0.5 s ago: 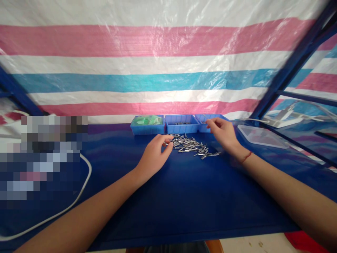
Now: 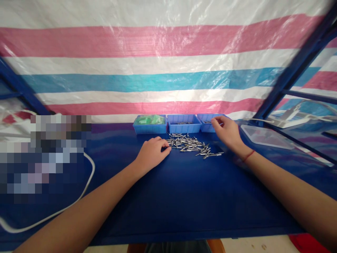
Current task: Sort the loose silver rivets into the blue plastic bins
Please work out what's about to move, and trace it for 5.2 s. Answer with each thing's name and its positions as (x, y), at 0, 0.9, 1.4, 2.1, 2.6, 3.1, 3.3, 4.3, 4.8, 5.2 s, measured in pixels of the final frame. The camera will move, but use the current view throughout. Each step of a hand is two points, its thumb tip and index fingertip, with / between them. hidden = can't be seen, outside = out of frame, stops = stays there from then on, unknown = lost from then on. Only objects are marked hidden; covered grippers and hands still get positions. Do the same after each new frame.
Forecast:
silver rivet: hidden (179, 144) (180, 145) (207, 122) hidden hidden hidden hidden hidden hidden
left hand: (169, 148)/(168, 149) (179, 147)/(180, 149) (180, 147)/(179, 146) (171, 151)/(172, 153) (179, 148)/(180, 146) (179, 146)/(180, 146) (176, 144)/(178, 143) (192, 159)/(186, 158) (178, 142)/(179, 144) (180, 145)/(181, 147)
right hand: (212, 120)/(211, 122) (186, 145)/(185, 144) (185, 149)/(184, 152) (209, 121)/(208, 126) (184, 153)/(180, 154) (183, 152)/(179, 150) (185, 148)/(185, 151) unknown

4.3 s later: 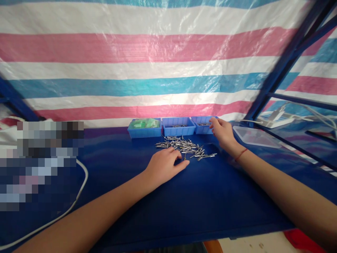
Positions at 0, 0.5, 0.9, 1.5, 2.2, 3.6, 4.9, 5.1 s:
silver rivet: hidden (175, 144) (178, 146) (178, 146) (203, 125) hidden hidden hidden
left hand: (186, 162)/(181, 161) (172, 145)/(173, 147) (174, 149)/(175, 150) (176, 149)/(176, 148) (192, 162)/(190, 161) (174, 145)/(175, 143) (178, 155)/(178, 153) (180, 155)/(179, 153)

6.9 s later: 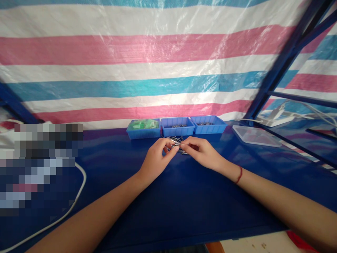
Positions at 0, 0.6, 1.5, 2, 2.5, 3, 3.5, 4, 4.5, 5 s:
silver rivet: (177, 143) (200, 125) hidden hidden hidden hidden hidden hidden hidden hidden
silver rivet: hidden hidden hidden (177, 147) (179, 146) (175, 146) (205, 123) hidden hidden hidden
left hand: (176, 148)/(174, 146) (167, 149)/(172, 146) (165, 145)/(164, 147) (174, 148)/(176, 151) (179, 151)/(180, 152) (176, 149)/(176, 149) (168, 147)/(173, 146) (164, 150)/(167, 149) (164, 149)/(167, 147) (166, 144)/(172, 141)
right hand: (182, 145)/(182, 150) (204, 124)/(202, 128) (187, 140)/(186, 145) (181, 147)/(180, 147) (181, 148)/(181, 149) (182, 149)/(181, 152) (206, 121)/(207, 127) (194, 133)/(193, 138) (184, 147)/(185, 153) (181, 153)/(178, 149)

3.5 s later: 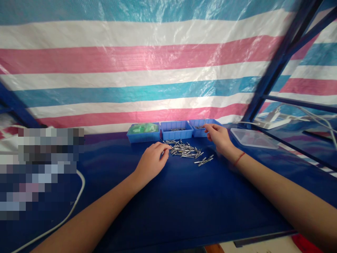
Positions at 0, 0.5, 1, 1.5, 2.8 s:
left hand: (167, 150)/(171, 149) (163, 154)/(166, 152) (163, 152)/(166, 151) (165, 148)/(171, 145) (175, 153)/(177, 153)
right hand: (203, 125)/(204, 131) (191, 136)/(191, 141) (182, 150)/(183, 156) (179, 156)/(176, 153) (178, 151)/(179, 150)

